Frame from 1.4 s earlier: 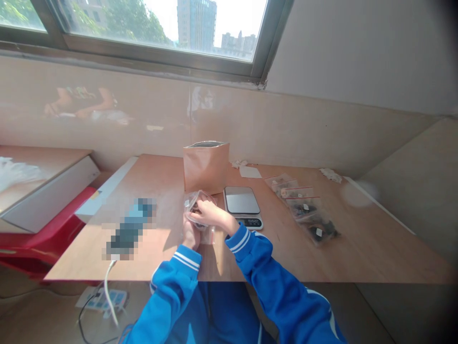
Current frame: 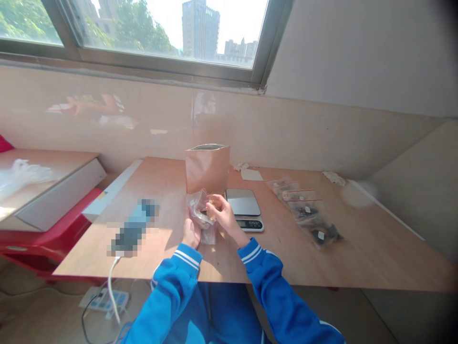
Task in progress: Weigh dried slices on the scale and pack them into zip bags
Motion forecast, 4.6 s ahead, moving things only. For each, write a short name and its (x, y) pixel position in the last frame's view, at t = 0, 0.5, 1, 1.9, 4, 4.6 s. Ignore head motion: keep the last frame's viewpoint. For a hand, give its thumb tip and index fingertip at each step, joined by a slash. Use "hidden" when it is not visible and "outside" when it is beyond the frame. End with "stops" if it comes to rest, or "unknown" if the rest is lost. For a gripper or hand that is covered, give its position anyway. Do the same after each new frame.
pinch of dried slices: (212, 203) (227, 142) (206, 146) hidden hidden hidden
pinch of dried slices: hidden hidden hidden hidden (209, 189) (213, 147)
left hand: (191, 204)/(207, 202) (188, 205)/(206, 207) (194, 206)/(204, 201) (196, 205)/(206, 203) (185, 208)/(197, 201) (186, 207)/(201, 202)
right hand: (208, 205)/(208, 198) (221, 144)/(223, 139) (202, 147)/(202, 144) (211, 151)/(211, 158) (211, 197)/(213, 194) (212, 150)/(210, 148)

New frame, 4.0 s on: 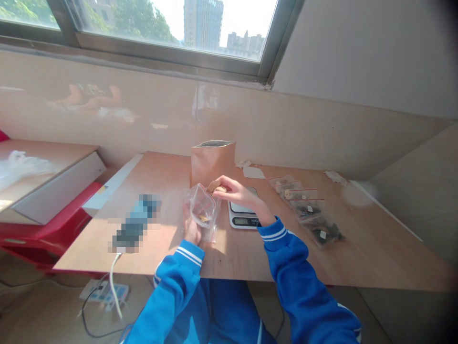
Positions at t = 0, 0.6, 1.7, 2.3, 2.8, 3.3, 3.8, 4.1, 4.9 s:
clear zip bag with red seal: (203, 209) (203, 209) (202, 207) (204, 208) (205, 209) (213, 204) (220, 209) (205, 215) (210, 217)
clear zip bag with red seal: (324, 233) (324, 233) (324, 233) (324, 233) (324, 233) (324, 233) (324, 233) (324, 233) (347, 240)
pinch of dried slices: (213, 186) (218, 143) hidden hidden hidden hidden hidden hidden hidden
right hand: (215, 194)/(217, 191) (217, 146)/(214, 144) (202, 218)/(204, 221) (231, 130)/(225, 128) (219, 158)/(216, 155) (229, 192)/(227, 188) (228, 218)/(225, 218) (272, 220)/(267, 218) (347, 240)/(344, 234)

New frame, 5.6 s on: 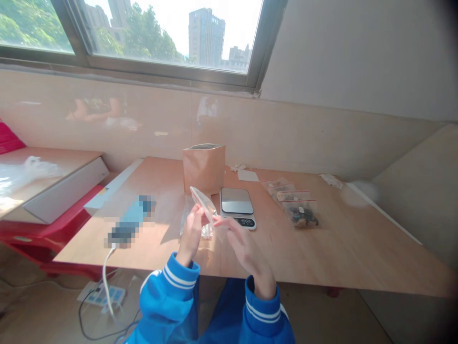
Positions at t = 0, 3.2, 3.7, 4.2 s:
pinch of dried slices: hidden (208, 199) (215, 167) (204, 144)
left hand: (204, 207)/(208, 213) (192, 198)/(203, 198) (189, 198)/(199, 196) unknown
right hand: (225, 230)/(213, 227) (206, 199)/(212, 196) (218, 159)/(217, 161) (204, 146)/(200, 143)

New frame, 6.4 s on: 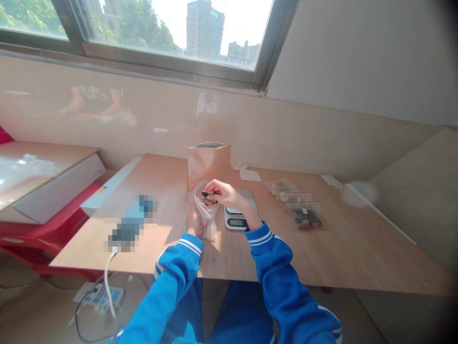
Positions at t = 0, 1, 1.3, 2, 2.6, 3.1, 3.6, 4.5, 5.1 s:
clear zip bag with red seal: (205, 205) (207, 204) (207, 205) (214, 205) (241, 222) (230, 212) (203, 219) (201, 214) (194, 218)
clear zip bag with red seal: (305, 216) (305, 216) (305, 216) (305, 216) (305, 216) (305, 216) (305, 216) (305, 215) (279, 230)
pinch of dried slices: (210, 197) (216, 144) hidden hidden hidden hidden hidden hidden hidden
right hand: (209, 194)/(207, 191) (217, 141)/(212, 139) (215, 147)/(212, 149) (228, 182)/(229, 180) (258, 214)/(250, 212) (227, 234)/(221, 234) (265, 223)/(258, 222) (293, 221)/(305, 215) (306, 223)/(312, 221)

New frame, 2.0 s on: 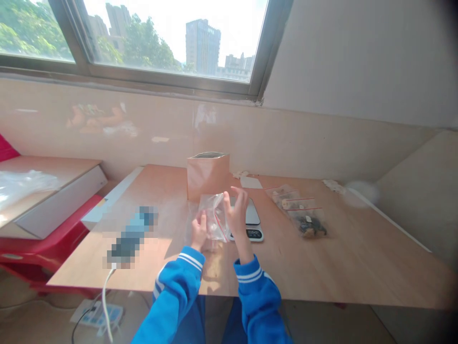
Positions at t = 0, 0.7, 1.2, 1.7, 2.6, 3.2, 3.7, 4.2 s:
clear zip bag with red seal: (214, 217) (242, 234) (230, 224) (204, 230) (202, 225) (193, 231) stops
clear zip bag with red seal: (309, 224) (309, 224) (309, 224) (309, 224) (309, 224) (281, 243) (213, 225) (211, 225)
right hand: (227, 192)/(229, 190) (259, 225)/(252, 222) (228, 247)/(222, 247) (267, 234)/(260, 232) (297, 230)/(309, 224) (309, 235)/(314, 232) (223, 233)/(223, 231) (221, 236)/(215, 240)

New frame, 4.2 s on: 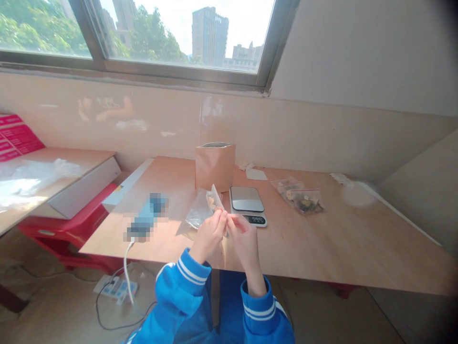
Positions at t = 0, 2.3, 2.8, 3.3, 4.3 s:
clear zip bag with red seal: (217, 205) (212, 204) (209, 204) stops
pinch of dried slices: hidden hidden (208, 206) (213, 194) (215, 148)
left hand: (224, 213)/(225, 224) (210, 198)/(216, 200) (211, 202)/(210, 199) unknown
right hand: (226, 216)/(220, 220) (208, 203)/(211, 197) (209, 210)/(205, 204) (208, 198)/(205, 192) (211, 149)/(207, 146)

